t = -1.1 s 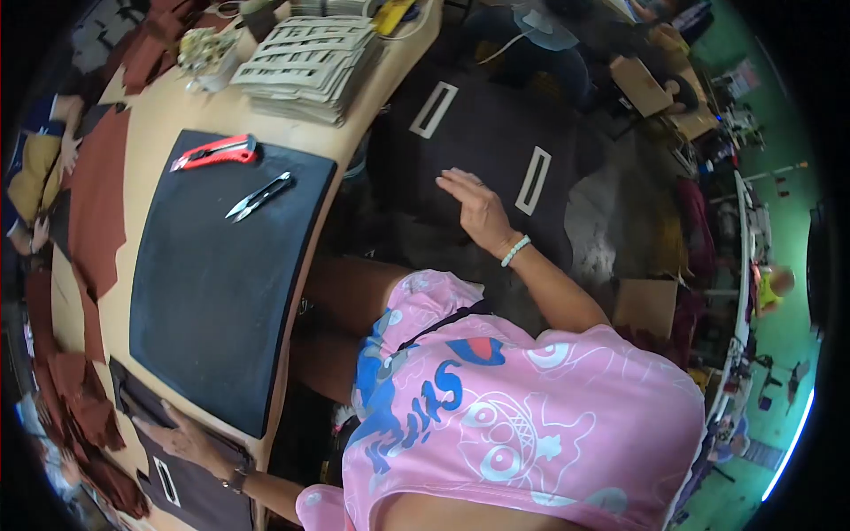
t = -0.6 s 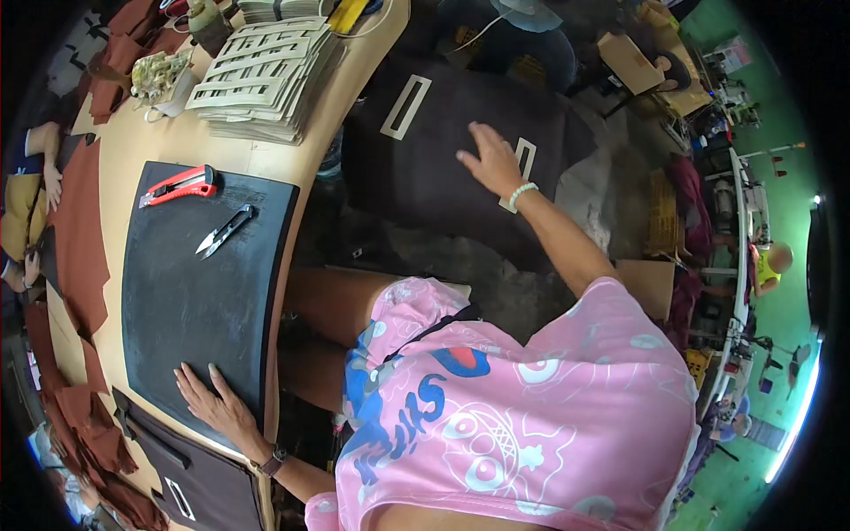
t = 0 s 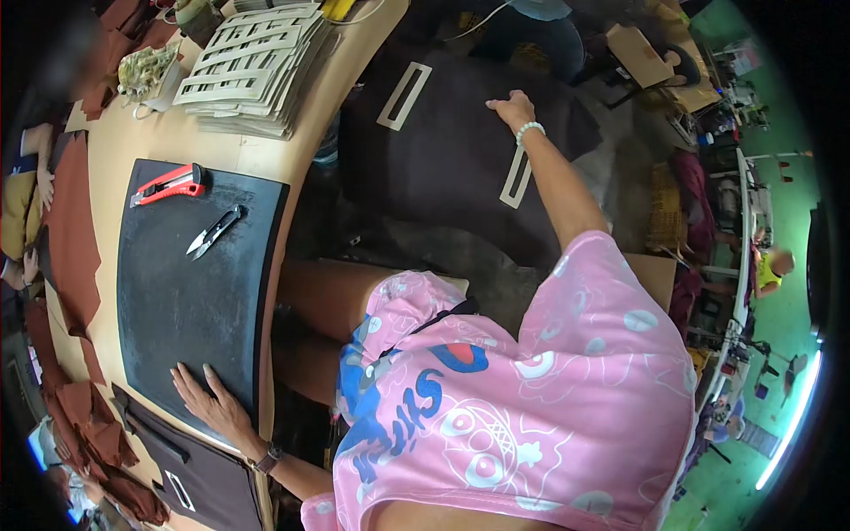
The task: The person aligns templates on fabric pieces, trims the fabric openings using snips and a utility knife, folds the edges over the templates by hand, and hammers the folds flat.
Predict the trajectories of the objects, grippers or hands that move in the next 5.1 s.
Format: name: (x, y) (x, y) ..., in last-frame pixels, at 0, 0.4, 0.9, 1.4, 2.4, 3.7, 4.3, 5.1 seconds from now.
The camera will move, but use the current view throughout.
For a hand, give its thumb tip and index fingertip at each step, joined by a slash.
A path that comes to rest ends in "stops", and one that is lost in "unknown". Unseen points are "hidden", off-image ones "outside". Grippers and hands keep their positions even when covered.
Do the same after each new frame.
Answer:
dark fabric piece with white rectangular template: (436, 135) (443, 143) (438, 140) (432, 135) (192, 300) (49, 282) (171, 377) (214, 366)
black thread snips: (215, 231) (215, 231) (215, 231) (215, 231) (215, 231) (215, 231) (215, 231) (223, 215)
left hand: (204, 370)/(177, 364) (204, 368)/(178, 363) (205, 370)/(178, 364) (206, 370)/(180, 363) (82, 349)/(73, 316) unknown
right hand: (489, 101)/(512, 94) (487, 171)/(516, 157) (479, 125)/(479, 126) (475, 110)/(474, 110) (103, 228)/(100, 219) unknown

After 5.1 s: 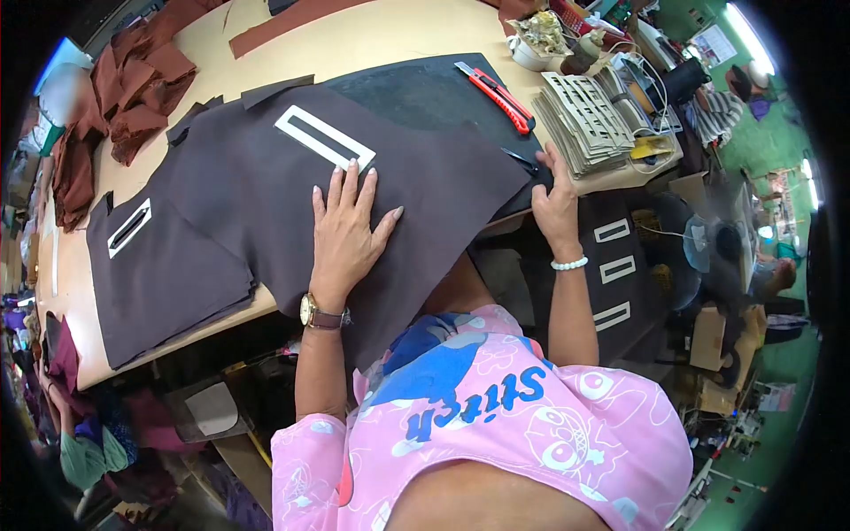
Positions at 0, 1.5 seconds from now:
dark fabric piece with white rectangular template: (365, 206) (389, 182)
left hand: (394, 211)/(371, 170) (372, 174)/(332, 133)
right hand: (546, 179)/(552, 143) (519, 108)/(532, 93)

